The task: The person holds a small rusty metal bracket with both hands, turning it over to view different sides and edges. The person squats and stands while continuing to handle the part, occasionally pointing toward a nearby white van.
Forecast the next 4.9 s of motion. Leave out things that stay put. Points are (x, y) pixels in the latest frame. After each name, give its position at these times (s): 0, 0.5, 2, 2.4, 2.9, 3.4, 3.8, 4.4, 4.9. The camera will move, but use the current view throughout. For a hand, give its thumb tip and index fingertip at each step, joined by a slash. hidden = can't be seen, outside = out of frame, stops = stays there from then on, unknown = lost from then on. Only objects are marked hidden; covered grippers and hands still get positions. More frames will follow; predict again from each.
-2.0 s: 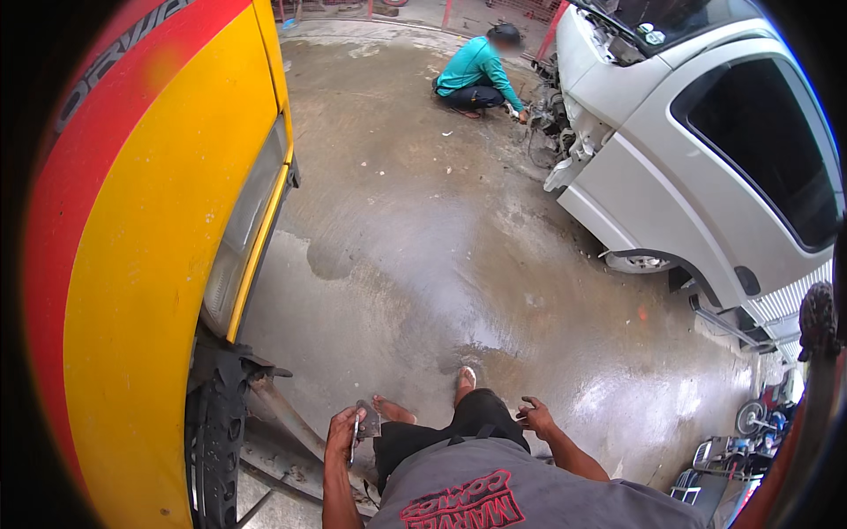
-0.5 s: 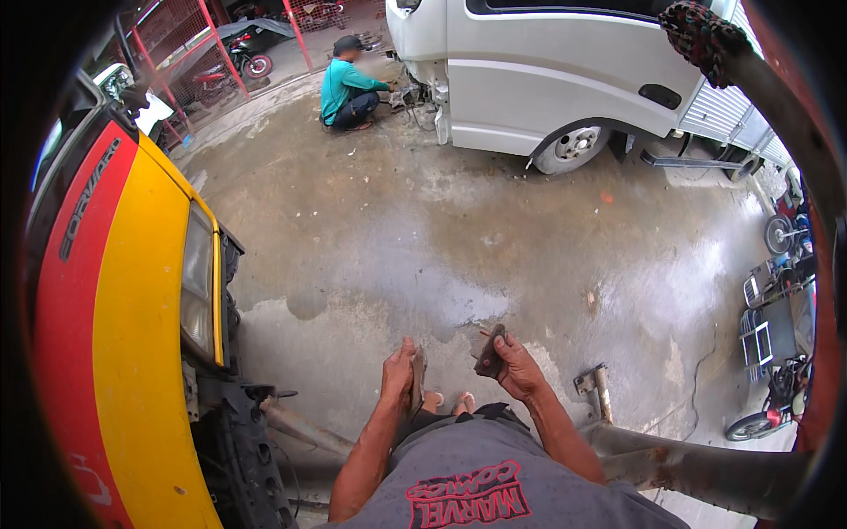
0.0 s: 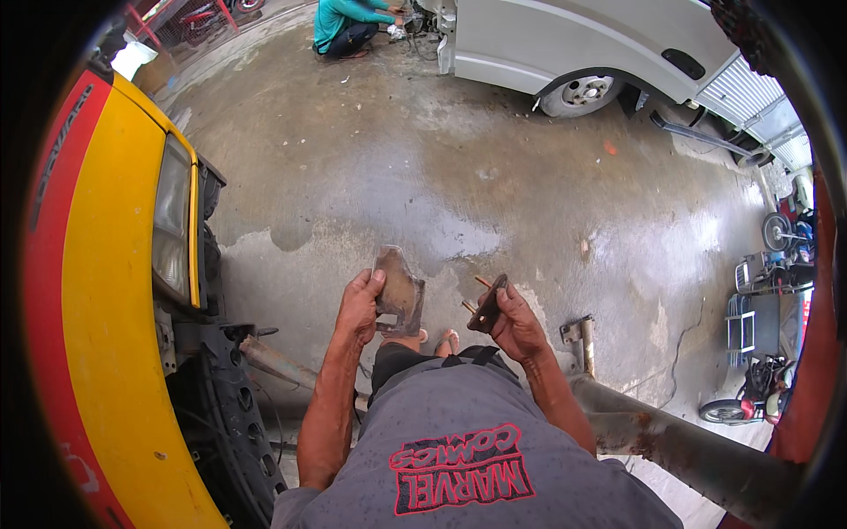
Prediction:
large rusty notched metal bracket: (398, 292) (414, 292) (427, 281) (430, 287) (430, 289) (427, 293) (423, 293) (427, 311) (427, 302)
small rusty metal plate with holes: (488, 304) (477, 302) (503, 272) (500, 273) (490, 278) (475, 285) (476, 284) (468, 280) (464, 278)
brass-colored bolt: (483, 282) (470, 280) (491, 277) (489, 274) (479, 280) (485, 270) (489, 270) (472, 272) (464, 269)
brass-colored bolt: (470, 307) (459, 308) hidden hidden hidden (461, 290) (464, 288) hidden hidden
left hand: (380, 267)/(391, 271) (389, 274)/(404, 275) (387, 259)/(421, 263) (384, 250)/(431, 263) (397, 258)/(430, 267) (411, 278)/(425, 272) (411, 283)/(418, 276) (419, 295)/(428, 287) (415, 290)/(426, 278)
right hand: (505, 288)/(487, 282) (492, 285)/(473, 274) (522, 258)/(510, 257) (520, 260)/(509, 258) (510, 264)/(498, 265) (491, 272)/(477, 275) (494, 273)/(481, 275) (477, 279)/(462, 277) (469, 280)/(460, 271)

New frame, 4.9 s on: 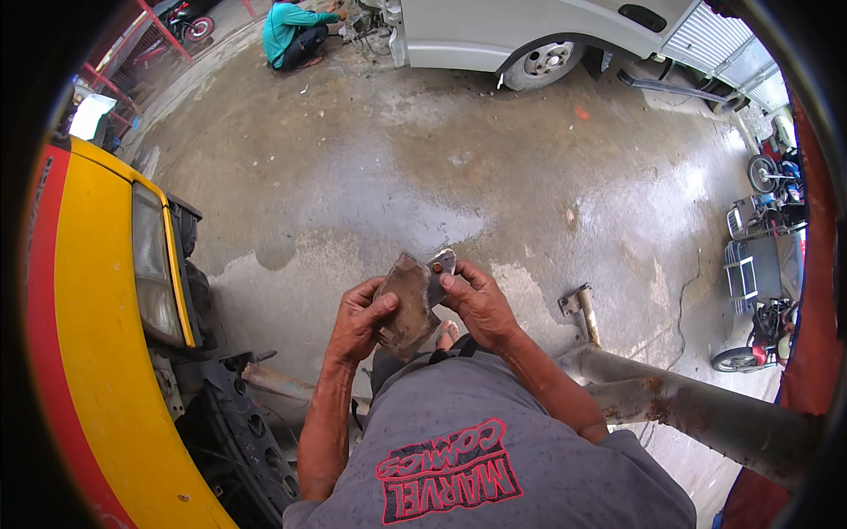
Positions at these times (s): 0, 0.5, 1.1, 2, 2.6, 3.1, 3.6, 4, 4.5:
large rusty notched metal bracket: (406, 307) (405, 309) (410, 318) (406, 331) (402, 328) (402, 326) (410, 322) (392, 300) (383, 258)
small rusty metal plate with holes: (439, 276) (436, 279) (438, 298) (438, 313) (433, 298) (435, 298) (439, 304) (421, 284) (423, 242)
brass-colored bolt: (438, 267) (435, 270) (433, 278) (434, 288) (432, 287) (427, 297) (433, 280) (409, 259) (404, 225)
left hand: (391, 297)/(402, 282) (392, 302)/(399, 290) (399, 312)/(405, 296) (393, 321)/(403, 310) (387, 325)/(395, 307) (389, 320)/(395, 306) (400, 316)/(404, 301) (378, 297)/(384, 281) (375, 258)/(376, 247)
right hand: (445, 277)/(435, 269) (444, 278)/(444, 254) (437, 286)/(432, 271) (439, 296)/(434, 288) (450, 294)/(435, 274) (444, 305)/(436, 262) (436, 288)/(432, 277) (417, 263)/(412, 253) (404, 234)/(404, 220)

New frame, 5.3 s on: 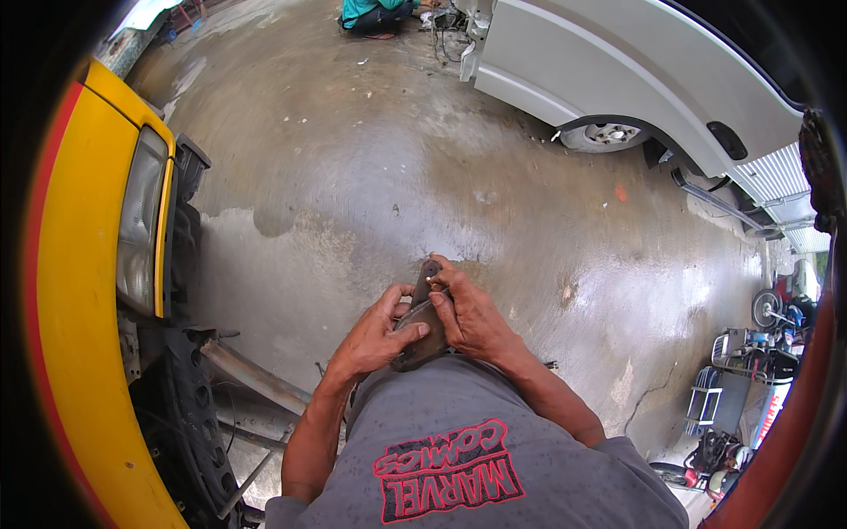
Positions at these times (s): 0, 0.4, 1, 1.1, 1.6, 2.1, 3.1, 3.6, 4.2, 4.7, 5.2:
large rusty notched metal bracket: (421, 336) (426, 317) (393, 307) (391, 307) (374, 298) (360, 296) (331, 291) (344, 335) (340, 339) (354, 317) (348, 301)
small rusty metal plate with holes: (426, 283) (423, 270) (392, 276) (391, 276) (375, 274) (369, 290) (318, 256) (351, 264) (369, 281) (384, 284) (405, 273)
brass-colored bolt: (431, 280) (430, 269) (403, 281) (398, 279) (386, 280) (382, 296) (432, 308) (403, 293) (417, 288) (422, 291) (431, 292)
brass-colored bolt: hidden hidden hidden hidden (343, 285) (336, 291) hidden hidden (375, 299) (381, 305) (407, 296)
left hand: (426, 325)/(421, 297) (424, 298)/(416, 280) (389, 301)/(380, 284) (387, 303)/(379, 288) (371, 303)/(363, 287) (363, 312)/(353, 292) (323, 292)/(311, 269) (324, 313)/(350, 290) (320, 312)/(350, 285) (330, 288)/(359, 274) (328, 281)/(343, 267)
right hand: (437, 297)/(437, 274) (443, 281)/(441, 261) (400, 290)/(417, 293) (398, 290)/(414, 293) (386, 292)/(402, 302) (379, 309)/(393, 313) (430, 321)/(420, 320) (384, 296)/(365, 291) (388, 291)/(377, 289) (387, 297)/(377, 289) (406, 297)/(402, 282)

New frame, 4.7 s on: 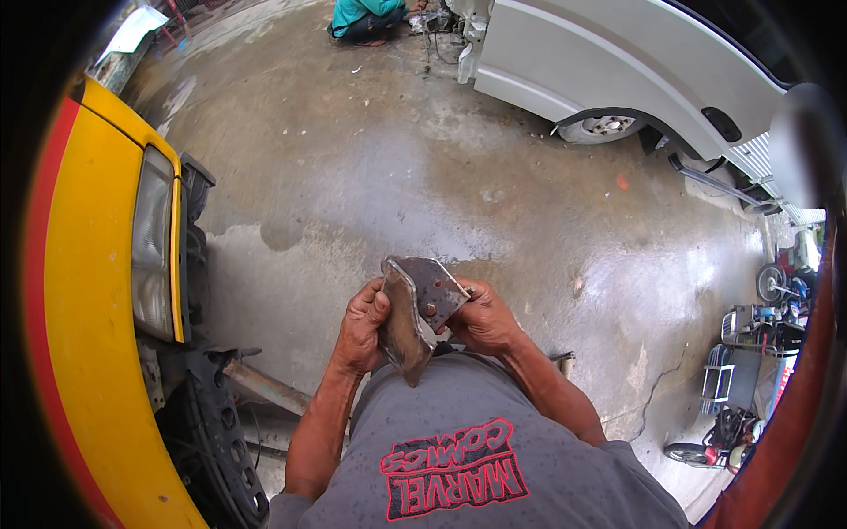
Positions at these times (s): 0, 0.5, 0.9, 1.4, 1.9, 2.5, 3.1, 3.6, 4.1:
large rusty notched metal bracket: (404, 324) (394, 309) (416, 337) (437, 330) (438, 338) (409, 298) (365, 272) (389, 331) (394, 354)
small rusty metal plate with holes: (431, 288) (451, 276) (438, 283) (444, 297) (423, 308) (401, 266) (382, 269) (390, 297) (411, 320)
brass-colored bolt: (470, 292) (476, 293) (481, 293) (502, 279) (487, 293) (483, 309) (433, 346) (480, 291) hidden
brass-colored bolt: (430, 309) (454, 298) (441, 306) (453, 319) (430, 338) (420, 291) (406, 343) (468, 290) hidden
left hand: (378, 298)/(403, 282) (373, 290)/(385, 276) (422, 299)/(423, 300) (442, 315)/(441, 305) (423, 327)/(426, 308) (404, 288)/(403, 274) (382, 283)/(373, 269) (382, 308)/(384, 308) (399, 324)/(398, 300)
right hand: (437, 301)/(425, 294) (454, 299)/(449, 285) (453, 304)/(438, 298) (473, 292)/(461, 291) (455, 313)/(440, 303) (457, 304)/(461, 308) (413, 362)/(424, 375) (434, 291)/(444, 284) (425, 292)/(436, 296)

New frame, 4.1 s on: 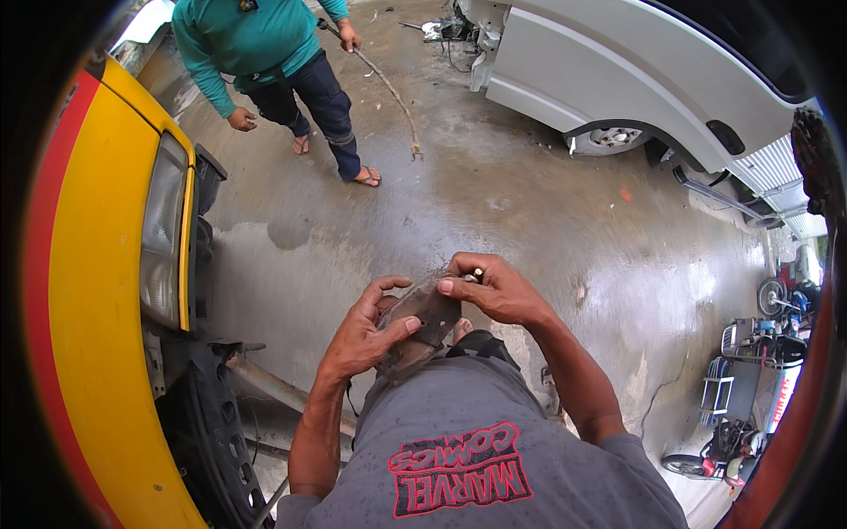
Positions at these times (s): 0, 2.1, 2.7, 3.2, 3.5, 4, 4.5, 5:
large rusty notched metal bracket: (408, 346) (427, 326) (431, 321) (435, 325) (437, 326) (443, 330) (462, 326) (484, 314)
small rusty metal plate with holes: (426, 313) (447, 283) (451, 277) hidden hidden hidden hidden hidden
left hand: (415, 317)/(414, 293) (419, 311)/(417, 301) (428, 302)/(421, 294) (432, 306)/(426, 302) (435, 308)/(428, 304) (442, 312)/(434, 305) (454, 313)/(447, 306) (475, 316)/(468, 294)
right hand: (442, 285)/(451, 291) (456, 312)/(451, 323) (453, 309)/(450, 317) (459, 314)/(450, 320) (460, 316)/(449, 319) (464, 321)/(449, 320) (482, 315)/(469, 318) (497, 310)/(497, 314)

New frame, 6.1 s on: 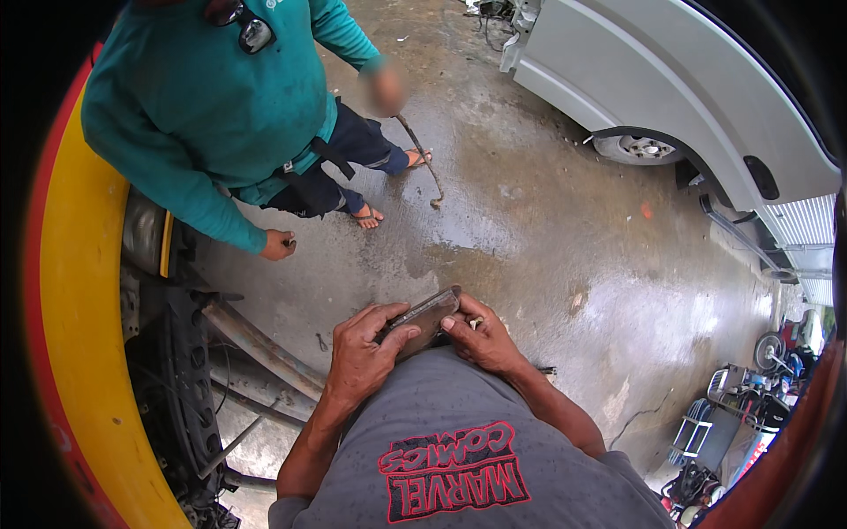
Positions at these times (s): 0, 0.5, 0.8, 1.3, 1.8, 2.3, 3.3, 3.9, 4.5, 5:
large rusty notched metal bracket: (423, 325) (418, 326) (409, 322) (387, 323) (375, 322) (378, 319) (365, 290) (368, 280) (375, 232) (393, 241)
small rusty metal plate with holes: hidden hidden hidden (414, 282) (402, 281) (406, 279) (413, 317) (402, 309) (412, 273) (422, 269)
left hand: (413, 332)/(404, 307) (405, 333)/(397, 309) (396, 325)/(394, 303) (373, 319)/(374, 290) (361, 314)/(363, 288) (364, 317)/(364, 292) (370, 345)/(384, 326) (379, 342)/(395, 329) (398, 337)/(384, 266) (413, 284)/(408, 253)
right hand: (444, 321)/(441, 319) (437, 321)/(432, 313) (427, 318)/(430, 316) (408, 315)/(412, 317) (395, 315)/(400, 320) (400, 312)/(409, 321) (469, 306)/(442, 338) (440, 325)/(438, 335) (458, 289)/(457, 304) (459, 279)/(463, 297)

